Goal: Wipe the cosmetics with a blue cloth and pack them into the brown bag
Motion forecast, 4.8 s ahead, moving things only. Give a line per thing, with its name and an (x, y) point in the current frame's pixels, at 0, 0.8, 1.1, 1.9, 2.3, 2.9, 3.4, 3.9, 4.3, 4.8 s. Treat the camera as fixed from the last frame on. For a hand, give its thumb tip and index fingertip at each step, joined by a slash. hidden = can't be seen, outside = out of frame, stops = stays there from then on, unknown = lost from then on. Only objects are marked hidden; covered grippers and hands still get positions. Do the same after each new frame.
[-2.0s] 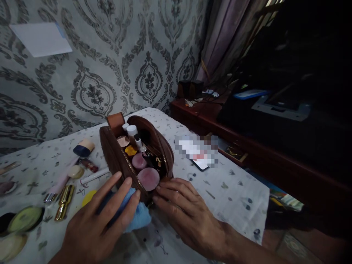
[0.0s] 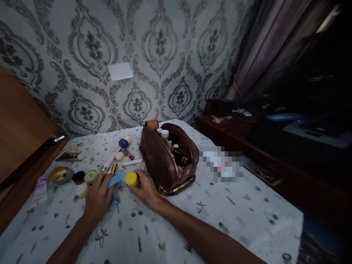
blue cloth: (115, 181) (126, 178) (121, 176) (126, 180) (127, 180) (120, 175) (118, 179) (121, 179) (124, 183) (124, 183)
small jar with yellow lid: (131, 180) (130, 187) (131, 182) (131, 186) (131, 189) (128, 183) (125, 188) (129, 188) (131, 185) (129, 188)
left hand: (112, 183)/(114, 175) (127, 183)/(129, 176) (124, 181)/(126, 177) (132, 191)/(130, 179) (126, 185)/(131, 181) (121, 180)/(125, 178) (119, 180)/(128, 182) (120, 180)/(128, 180) (131, 191)/(128, 179) (129, 190)/(127, 185)
right hand: (131, 186)/(130, 177) (128, 192)/(130, 183) (125, 192)/(129, 178) (128, 186)/(130, 181) (128, 187)/(128, 181) (126, 190)/(132, 178) (124, 196)/(125, 182) (125, 196)/(129, 183) (127, 185)/(132, 185) (128, 183)/(132, 187)

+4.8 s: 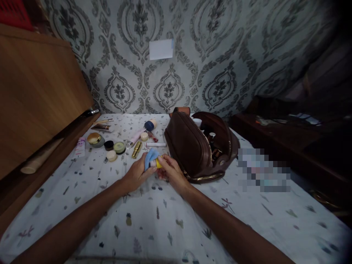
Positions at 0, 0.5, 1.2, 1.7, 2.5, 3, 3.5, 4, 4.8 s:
blue cloth: (150, 158) (150, 160) (174, 160) (202, 143) (195, 146) (194, 146) (195, 145) stops
small jar with yellow lid: (156, 163) (157, 164) (195, 153) (231, 110) (194, 138) (194, 143) (195, 147) (198, 145) (211, 147)
left hand: (155, 165)/(153, 161) (156, 167)/(154, 160) (178, 142)/(177, 155) (198, 146)/(212, 136) (190, 148)/(204, 138) (190, 148)/(201, 139) (190, 149)/(204, 138) stops
right hand: (158, 157)/(158, 163) (158, 156)/(160, 164) (190, 166)/(192, 145) (234, 111)/(233, 106) (204, 146)/(196, 140) (199, 147)/(191, 146) (201, 146)/(196, 148) (209, 153)/(203, 157) unknown

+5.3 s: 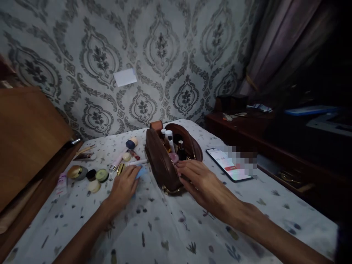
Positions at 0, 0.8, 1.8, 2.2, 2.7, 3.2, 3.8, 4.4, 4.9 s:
blue cloth: (140, 173) (110, 171) (111, 197) (111, 198) (104, 209) (104, 218) (102, 218) (103, 217) (105, 200)
pink tube with silver cap: (117, 161) hidden (131, 194) (131, 194) (129, 192) (129, 192) (129, 197) (131, 202) (129, 203)
left hand: (135, 175)/(141, 167) (113, 162)/(110, 162) (111, 190)/(113, 192) (112, 188)/(115, 193) (107, 190)/(110, 178) (113, 193)/(116, 187) (110, 192)/(116, 186) (109, 188)/(115, 183) (103, 191)/(108, 178)
right hand: (182, 176)/(174, 177) (131, 189)/(128, 189) (128, 202)/(126, 189) (131, 200)/(127, 192) (131, 200)/(127, 189) (130, 200)/(127, 190) (123, 198)/(125, 189) (121, 200)/(125, 197) (121, 199)/(124, 199)

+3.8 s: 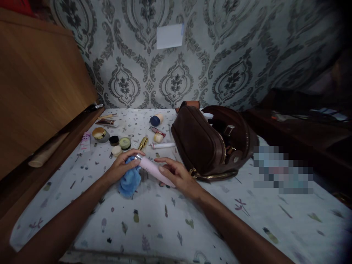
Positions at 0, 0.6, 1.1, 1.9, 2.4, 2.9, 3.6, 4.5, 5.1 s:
blue cloth: (130, 181) (130, 180) (133, 165) (134, 162) (141, 166) (136, 171) (136, 165) (133, 163) (136, 157)
pink tube with silver cap: (155, 169) (157, 174) (157, 175) (156, 177) (158, 177) (157, 179) (155, 170) (155, 176) (156, 176)
left hand: (140, 160)/(144, 156) (140, 155)/(143, 153) (133, 156)/(137, 146) (126, 145)/(134, 152) (141, 158)/(140, 158) (140, 158)/(142, 160) (139, 155)/(142, 153) (135, 150)/(135, 154) (135, 151)/(140, 148)
right hand: (156, 168)/(152, 161) (157, 170)/(154, 168) (156, 168)/(153, 170) (155, 172)/(152, 173) (155, 170)/(153, 171) (155, 170)/(152, 172) (156, 178)/(152, 165) (156, 170)/(151, 170) (155, 171)/(150, 171)

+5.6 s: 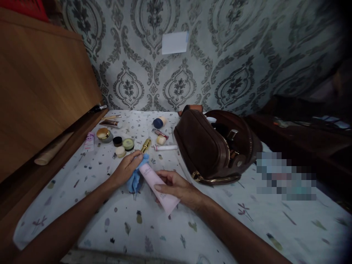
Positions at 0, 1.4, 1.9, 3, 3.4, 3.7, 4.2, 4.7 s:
blue cloth: (135, 179) (151, 174) (146, 172) (130, 170) (152, 167) (133, 170) (130, 173) (158, 166)
pink tube with silver cap: (158, 187) (154, 186) (154, 172) (146, 176) (158, 174) (147, 175) (150, 172) (150, 165)
left hand: (144, 155)/(142, 163) (160, 178)/(162, 164) (147, 176)/(154, 165) (130, 185)/(132, 168) (154, 182)/(155, 164) (133, 182)/(133, 167) (131, 177)/(135, 168) (156, 178)/(157, 161)
right hand: (154, 187)/(150, 179) (160, 169)/(161, 163) (162, 173)/(161, 167) (159, 181)/(157, 169) (157, 182)/(160, 173) (158, 179)/(159, 173) (164, 169)/(162, 162) (165, 166)/(169, 171)

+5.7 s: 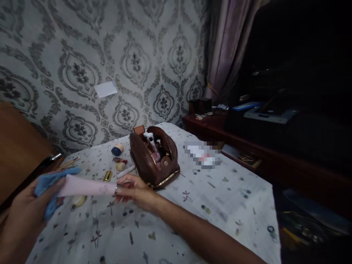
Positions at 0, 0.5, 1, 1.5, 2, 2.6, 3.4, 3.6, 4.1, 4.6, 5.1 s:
blue cloth: (51, 187) (85, 183) (112, 180) (139, 162) (144, 161) (142, 162) (143, 162) (142, 162) (134, 167) (122, 176) (118, 183)
pink tube with silver cap: (88, 188) (109, 164) (107, 158) (166, 152) (168, 129) (143, 139) (146, 141) stops
slim white cosmetic stick: (127, 171) (127, 171) (127, 171) (127, 171) (127, 171) (127, 171) (127, 171) (127, 171) (127, 171) (127, 171) (129, 181)
right hand: (115, 192)/(119, 185) (120, 188)/(123, 180) (121, 189)/(123, 175) (171, 143)/(163, 145) (171, 121)/(167, 126) (144, 135)/(146, 138) (147, 142)/(144, 141) (146, 138)/(145, 138) (174, 152)/(168, 160) (150, 203)/(153, 211) (127, 189)/(121, 179)

